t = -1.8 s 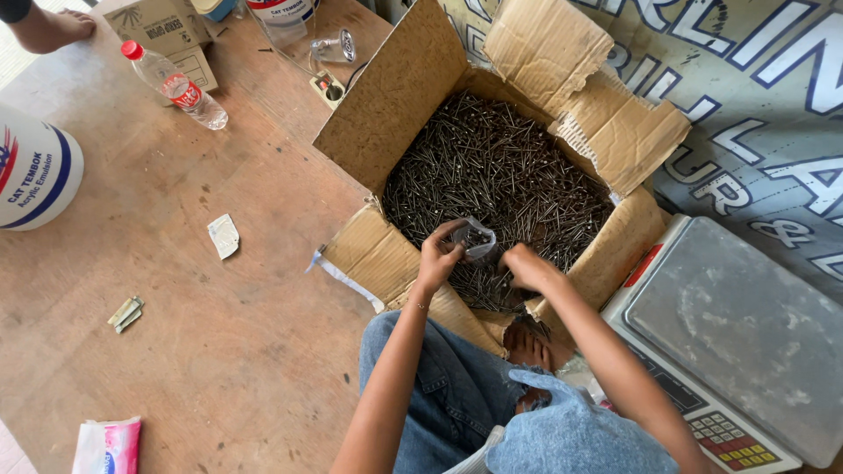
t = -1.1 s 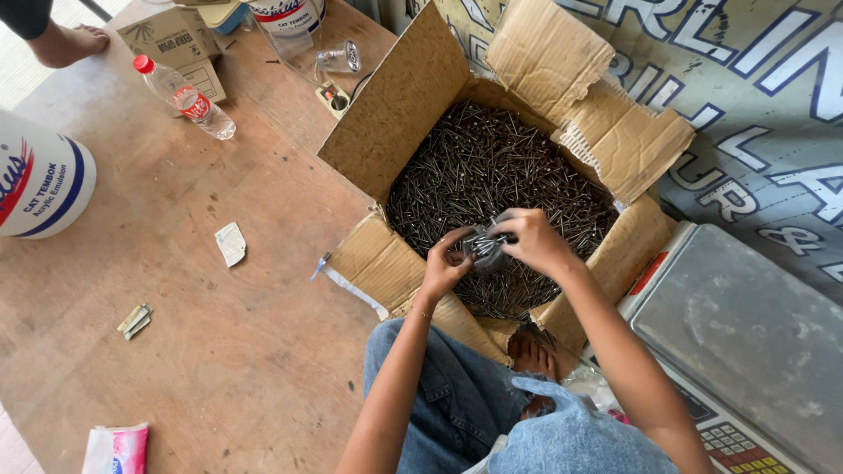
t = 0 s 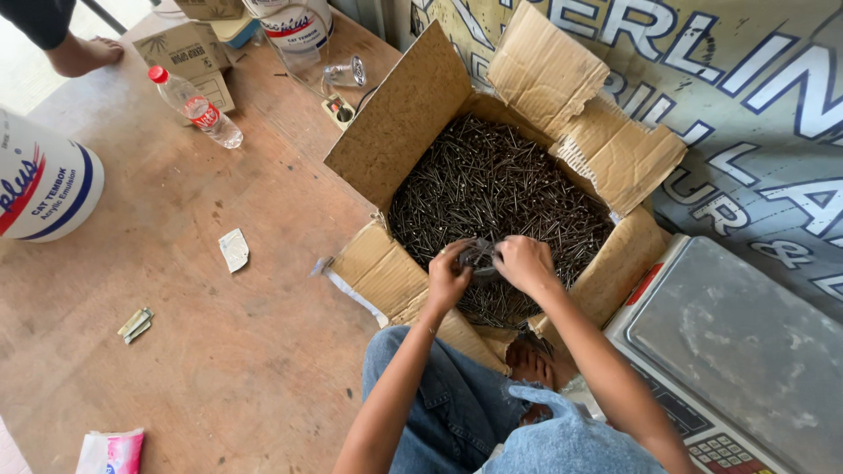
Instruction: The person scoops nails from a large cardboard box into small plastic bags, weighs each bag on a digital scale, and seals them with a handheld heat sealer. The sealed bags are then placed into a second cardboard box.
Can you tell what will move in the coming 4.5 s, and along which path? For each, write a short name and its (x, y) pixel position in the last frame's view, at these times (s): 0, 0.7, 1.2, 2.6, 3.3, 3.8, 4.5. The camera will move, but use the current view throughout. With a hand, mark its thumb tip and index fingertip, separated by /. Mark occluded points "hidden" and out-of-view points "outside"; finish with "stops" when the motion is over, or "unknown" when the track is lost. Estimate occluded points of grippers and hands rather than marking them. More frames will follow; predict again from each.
small clear plastic bag of nails: (479, 258) (509, 254) (686, 267) (759, 322) (742, 322) stops
left hand: (469, 268)/(473, 246) (490, 256)/(504, 237) (679, 263)/(698, 241) (744, 355)/(741, 342) (590, 305)/(593, 289) (489, 278)/(458, 246) (482, 266)/(452, 238)
right hand: (495, 260)/(499, 261) (529, 253)/(531, 261) (745, 269)/(749, 278) (764, 400)/(763, 379) (621, 320)/(622, 310) (496, 301)/(493, 275) (488, 287)/(486, 281)

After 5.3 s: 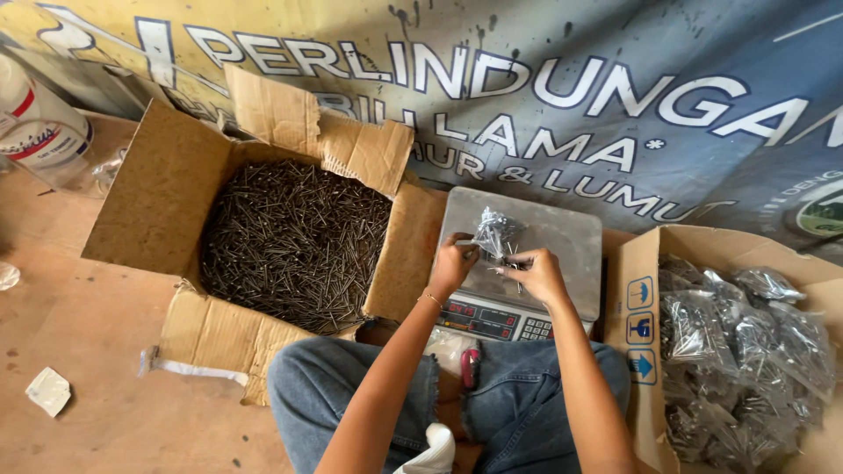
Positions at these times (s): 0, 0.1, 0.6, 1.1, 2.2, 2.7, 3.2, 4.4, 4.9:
small clear plastic bag of nails: (494, 237) (497, 238) (512, 240) (498, 240) (495, 249) (497, 244) (491, 246) (481, 241) (484, 240)
handful of dark nails: (514, 265) (522, 261) (533, 226) (508, 224) (500, 234) hidden hidden hidden hidden
left hand: (479, 249)/(480, 246) (480, 246)/(480, 243) (507, 243)/(508, 222) (495, 232)/(497, 217) (488, 237)/(495, 223) (495, 221)/(504, 215) (489, 227)/(495, 216) (468, 248)/(472, 235) (481, 257)/(463, 233)
right hand: (497, 270)/(504, 256) (506, 267)/(512, 252) (518, 232)/(527, 216) (508, 237)/(503, 218) (504, 232)/(503, 230) (525, 231)/(520, 224) (505, 233)/(504, 225) (493, 254)/(496, 244) (486, 253)/(496, 242)

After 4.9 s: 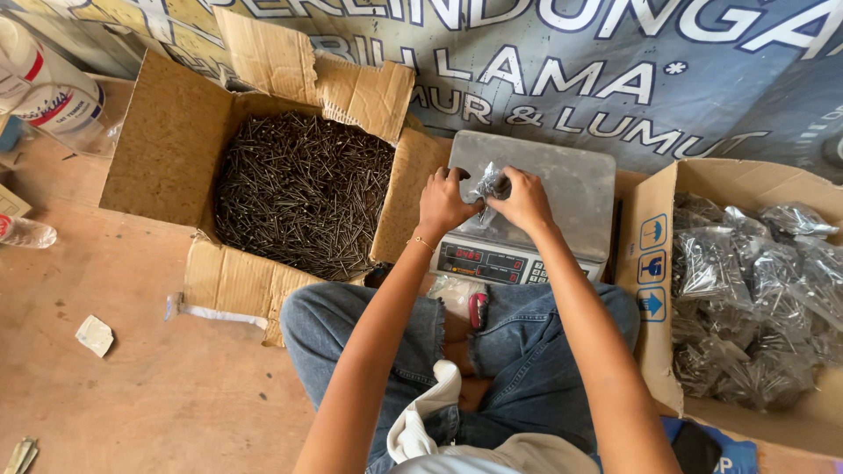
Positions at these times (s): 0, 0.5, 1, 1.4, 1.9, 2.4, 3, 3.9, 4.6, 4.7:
small clear plastic bag of nails: (489, 188) (488, 187) (493, 198) (493, 198) (493, 198) (493, 198) (493, 198) (484, 193) (480, 203) (484, 203)
handful of dark nails: hidden hidden hidden hidden hidden (326, 241) (437, 214) (481, 203) hidden hidden
left hand: (483, 203)/(464, 180) (487, 199)/(469, 174) (381, 215)/(351, 173) (325, 257)/(297, 238) (310, 247)/(288, 232) (301, 245)/(276, 227) (392, 225)/(393, 213) (469, 210)/(473, 194) (463, 214)/(469, 201) (468, 213)/(468, 205)
right hand: (487, 199)/(498, 186) (489, 193)/(496, 185) (389, 202)/(392, 188) (335, 270)/(322, 247) (319, 249)/(328, 258) (322, 246)/(317, 236) (425, 223)/(430, 208) (490, 207)/(484, 196) (478, 200)/(485, 191) (482, 197)/(489, 190)

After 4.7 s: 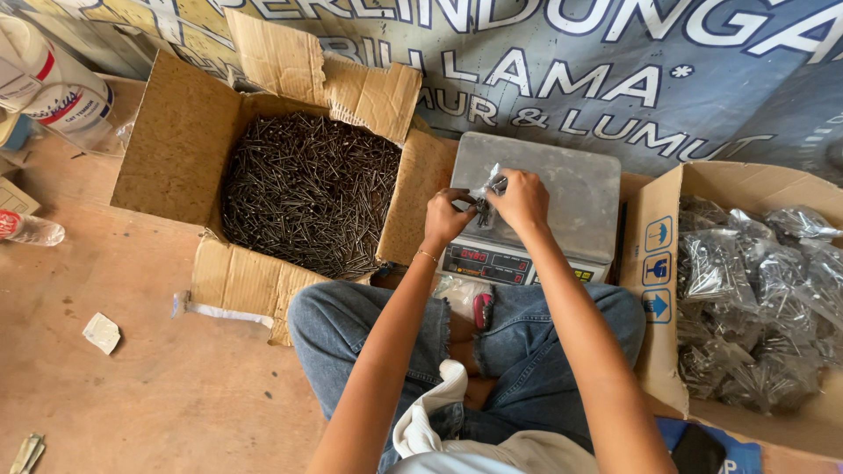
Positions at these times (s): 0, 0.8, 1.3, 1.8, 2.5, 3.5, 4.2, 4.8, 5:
small clear plastic bag of nails: (489, 198) (494, 195) (519, 192) (525, 187) (516, 198) (508, 187) (523, 198) stops
left hand: (473, 207)/(474, 200) (470, 203)/(466, 198) (514, 166)/(505, 160) (510, 166)/(498, 158) (502, 164)/(509, 153) (509, 159)/(509, 158) (513, 176)/(509, 173) (509, 171)/(508, 158) (508, 169)/(505, 157)
right hand: (488, 191)/(495, 185) (489, 226)/(492, 230) (546, 166)/(545, 172) (548, 175)/(557, 164) (558, 176)/(541, 171) (558, 174)/(553, 171) (560, 187)/(563, 185) (558, 183)/(556, 179) (542, 189)/(550, 179)

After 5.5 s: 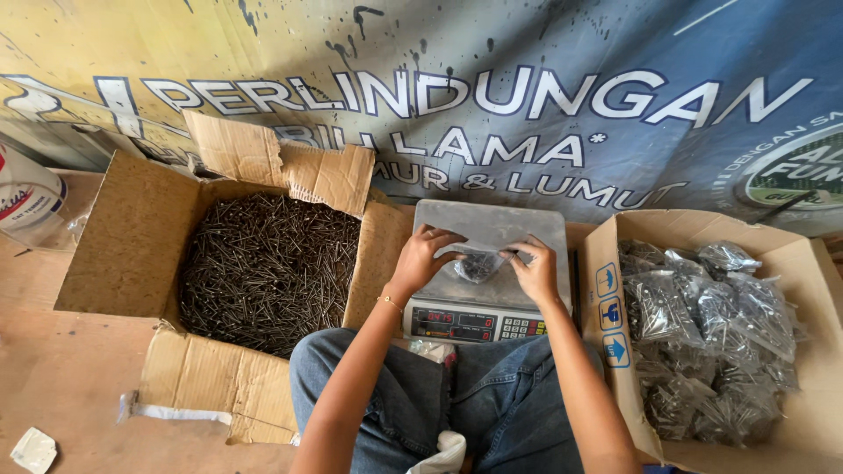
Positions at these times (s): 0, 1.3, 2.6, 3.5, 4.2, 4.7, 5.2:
pink stapler-style hand sealer: (450, 359) (450, 359) (450, 359) hidden (471, 324) (490, 270) (484, 251)
left hand: (464, 257)/(465, 240) (453, 252)/(452, 246) (458, 250)/(459, 241) (463, 250)/(458, 248) stops
right hand: (497, 251)/(503, 249) (498, 255)/(498, 255) (500, 251)/(497, 252) (440, 361)/(444, 355) (455, 336)/(482, 303) (487, 266)/(498, 253) (482, 249)/(508, 235)

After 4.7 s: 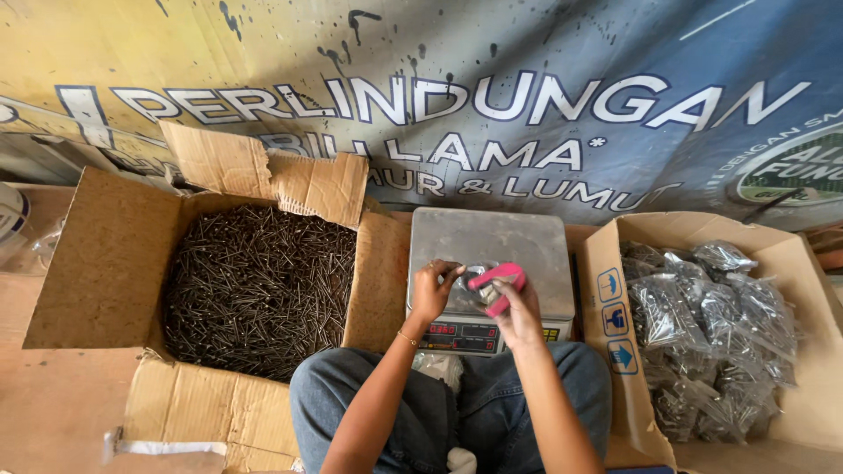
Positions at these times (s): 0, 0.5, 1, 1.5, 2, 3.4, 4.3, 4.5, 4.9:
small clear plastic bag of nails: (476, 279) (472, 275) (466, 274) (460, 274) (458, 277) (479, 274) (490, 274) stops
pink stapler-style hand sealer: (499, 286) (492, 265) (480, 263) (473, 262) (472, 262) (521, 274) (528, 272) (542, 267) (518, 261)
left hand: (464, 267)/(462, 269) (466, 266)/(463, 268) (465, 264)/(460, 266) (464, 267)/(458, 261) (460, 294)/(457, 261) (458, 264)/(456, 266) (494, 268)/(491, 263) stops
right hand: (494, 280)/(503, 265) (486, 261)/(513, 246) (477, 259)/(500, 242) (479, 243)/(484, 241) (481, 242)/(480, 247) (503, 274)/(500, 257) (515, 265)/(519, 255) (530, 269)/(541, 252) (510, 259)/(518, 238)

